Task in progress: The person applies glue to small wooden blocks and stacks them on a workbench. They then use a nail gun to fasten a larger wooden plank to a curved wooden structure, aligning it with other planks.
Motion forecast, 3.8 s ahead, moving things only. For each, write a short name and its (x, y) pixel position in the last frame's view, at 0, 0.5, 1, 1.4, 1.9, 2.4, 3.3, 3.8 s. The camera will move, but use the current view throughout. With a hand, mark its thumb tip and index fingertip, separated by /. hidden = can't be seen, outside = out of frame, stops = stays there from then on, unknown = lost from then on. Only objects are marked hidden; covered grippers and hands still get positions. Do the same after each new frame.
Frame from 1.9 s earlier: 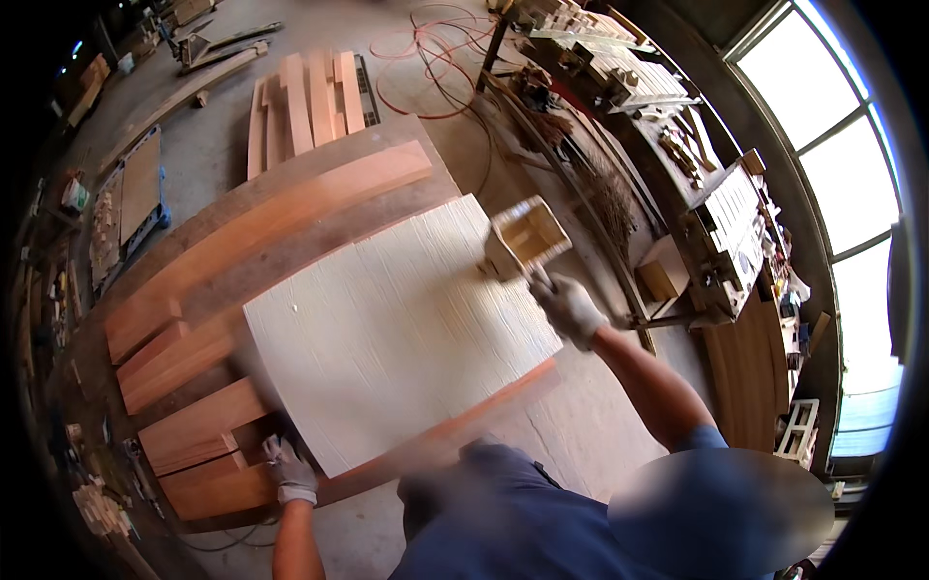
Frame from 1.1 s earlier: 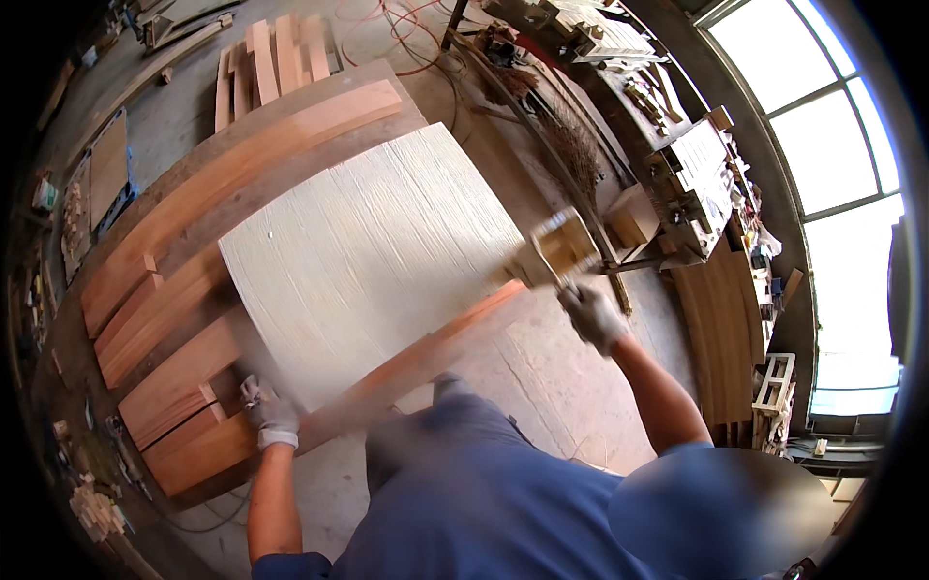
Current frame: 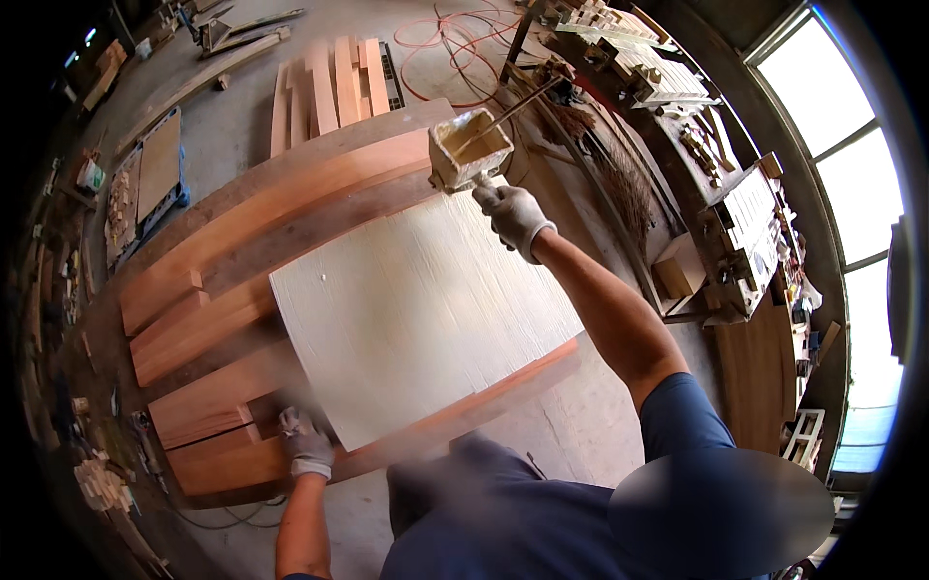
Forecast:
glue roller hopper with handle: (469, 151) (590, 374) (492, 252) (436, 142) (535, 361) (470, 308) (485, 362) (441, 355)
thin glue brush stick: (508, 113) (650, 345) (569, 208) (484, 105) (502, 185) (518, 271) (505, 298) (497, 314)
left hand: (315, 428)/(309, 415) (331, 412)/(319, 398) (330, 415)/(317, 405) (331, 412)/(317, 401) (328, 414)/(315, 402) (318, 422)/(306, 413) (322, 416)/(309, 407) (311, 427)/(298, 414)
right hand: (475, 189)/(487, 216) (590, 411)/(594, 432) (495, 302)/(506, 326) (442, 182)/(455, 209) (536, 407)/(546, 424) (473, 356)/(488, 375) (488, 409)/(496, 427) (448, 403)/(464, 426)

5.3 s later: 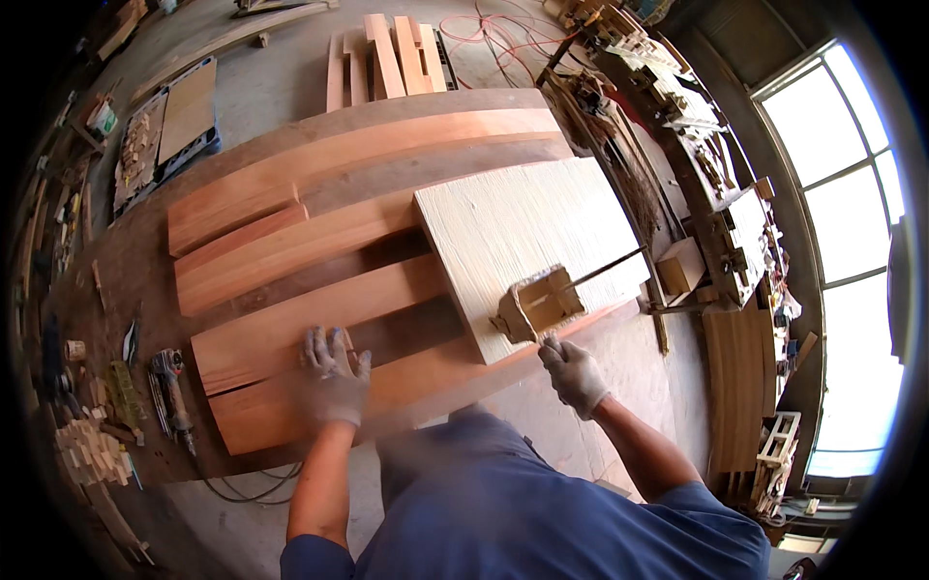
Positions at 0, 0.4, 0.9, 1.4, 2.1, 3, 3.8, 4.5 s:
glue roller hopper with handle: (540, 306) (453, 135) (494, 244) (531, 339) (436, 141) (659, 393) (726, 402) (762, 266)
thin glue brush stick: (595, 274) (496, 102) (552, 212) (590, 304) (490, 104) (720, 387) (754, 410) (784, 271)
right hand: (543, 349)/(550, 368) (457, 169)/(465, 192) (492, 302)/(497, 302) (537, 382)/(548, 402) (438, 179)/(448, 203) (637, 430)/(633, 436) (703, 425)/(695, 434) (748, 293)/(744, 299)

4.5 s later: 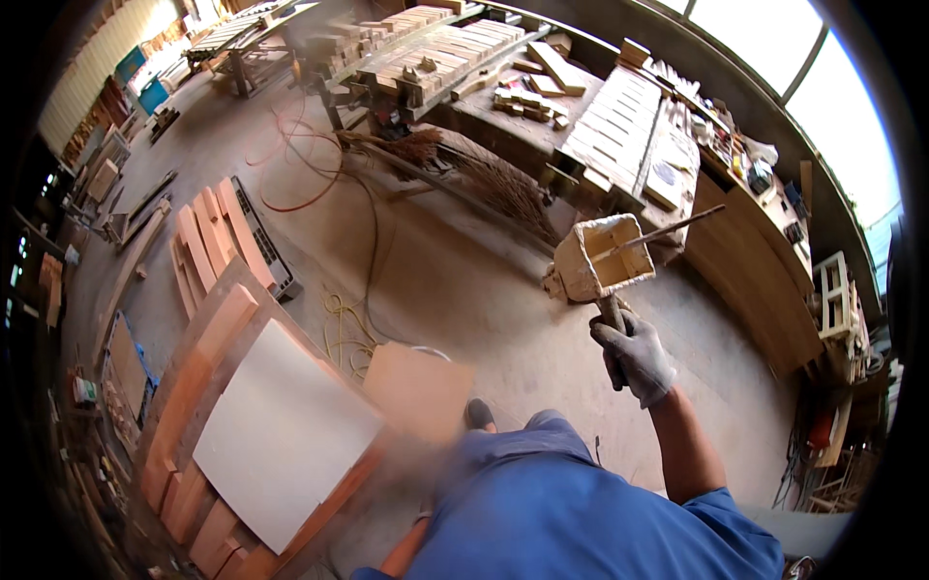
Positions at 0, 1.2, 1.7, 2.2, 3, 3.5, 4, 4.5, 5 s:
glue roller hopper with handle: (599, 260) (422, 47) (421, 57) stops
thin glue brush stick: (662, 232) (445, 15) (437, 23) stops
right hand: (595, 329)/(600, 334) (428, 66)/(433, 68) (429, 76)/(436, 79) (416, 81)/(423, 82) (479, 287)/(462, 289) (727, 568)/(718, 553) (482, 550)/(467, 560) (534, 383)/(547, 368) (539, 346)/(544, 328)

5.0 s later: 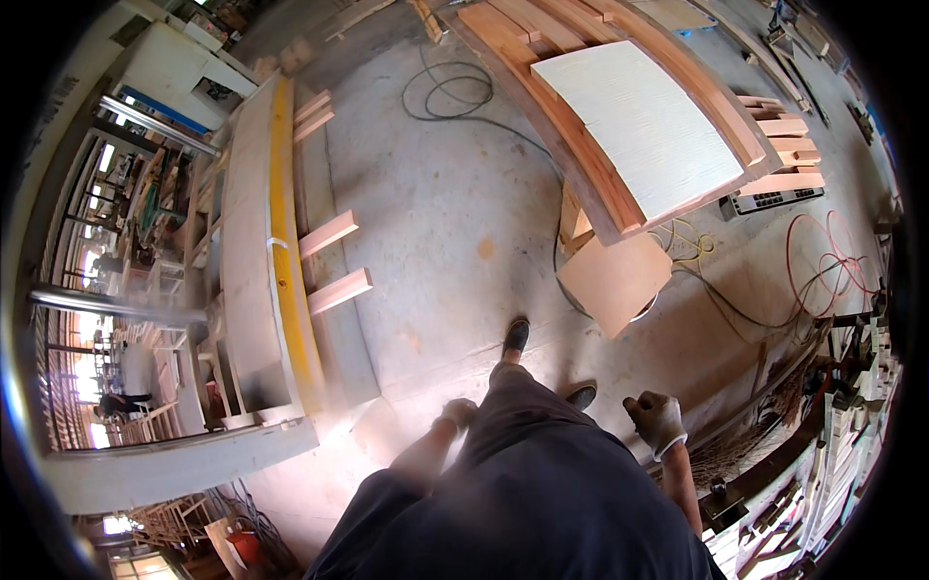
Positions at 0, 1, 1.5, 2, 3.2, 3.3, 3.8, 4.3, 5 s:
small brownish wooden block: hidden hidden hidden hidden hidden hidden hidden (758, 527) (805, 464)
left hand: (475, 411)/(474, 414) (490, 395)/(490, 397) (490, 356)/(487, 358) (508, 340)/(505, 349) (533, 332)/(524, 336) (540, 343)/(532, 338) (624, 378)/(622, 376) (690, 421)/(688, 415) (814, 447)/(826, 439)
right hand: (629, 402)/(639, 416) (618, 407)/(630, 419) (619, 430)/(623, 446) (610, 447)/(605, 452) (721, 547)/(715, 551) (727, 557)/(724, 565) (731, 533)/(728, 539) (759, 521)/(758, 529) (810, 457)/(807, 452)

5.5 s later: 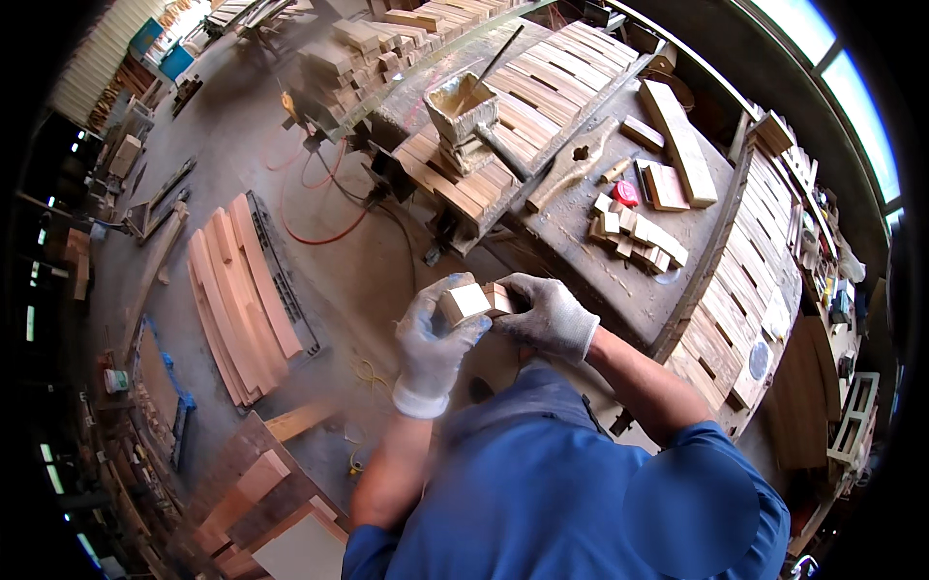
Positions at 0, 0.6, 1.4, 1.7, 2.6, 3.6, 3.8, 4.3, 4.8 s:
thin glue brush stick: (496, 61) (496, 61) (497, 67) (496, 58) (521, 85) stops
small pale wooden block: (464, 303) (461, 192) (395, 129) (396, 127) (404, 113) (454, 146) (478, 156) (493, 172) (497, 177)
small brownish wooden block: (498, 299) (492, 192) (420, 117) (421, 112) (428, 95) (485, 126) (515, 145) (526, 156) (528, 167)
left hand: (482, 322)/(461, 280) (483, 236)/(462, 212) (426, 171)/(406, 151) (427, 168)/(407, 147) (435, 156)/(408, 132) (482, 209)/(465, 175) (491, 218)/(483, 182) (502, 232)/(498, 200) (505, 235)/(502, 206)
right hand: (494, 320)/(493, 294) (478, 248)/(463, 231) (470, 74)/(476, 86) (472, 64)/(476, 78) (529, 58)/(518, 82) (490, 189)/(490, 174) (513, 206)/(520, 184) (519, 221)/(518, 188) (518, 231)/(514, 196)

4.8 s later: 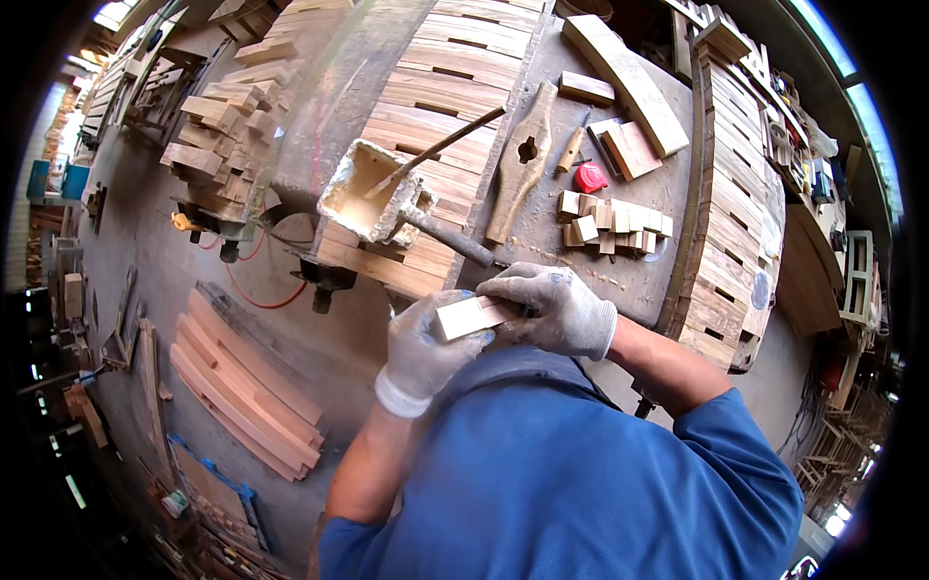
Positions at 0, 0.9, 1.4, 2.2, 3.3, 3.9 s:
small pale wooden block: (462, 318) (532, 299) (611, 292) (652, 287) hidden (635, 295)
small brownish wooden block: (499, 309) (564, 298) (624, 292) (660, 289) hidden (652, 296)
small pale wooden cube: (584, 229) (584, 229) (584, 229) (584, 229) (609, 238) (435, 316)
small tan wooden cube: (601, 216) (601, 216) (601, 216) (601, 216) (627, 228) (467, 292)
left hand: (487, 335)/(469, 297) (534, 323)/(520, 271) (583, 303)/(602, 267) (625, 303)/(643, 273) (610, 259)/(603, 220) (450, 329)/(424, 288)
right hand: (500, 330)/(482, 290) (544, 320)/(539, 279) (581, 305)/(583, 275) (638, 290)/(624, 281) (637, 243)/(635, 209) (471, 331)/(459, 282)

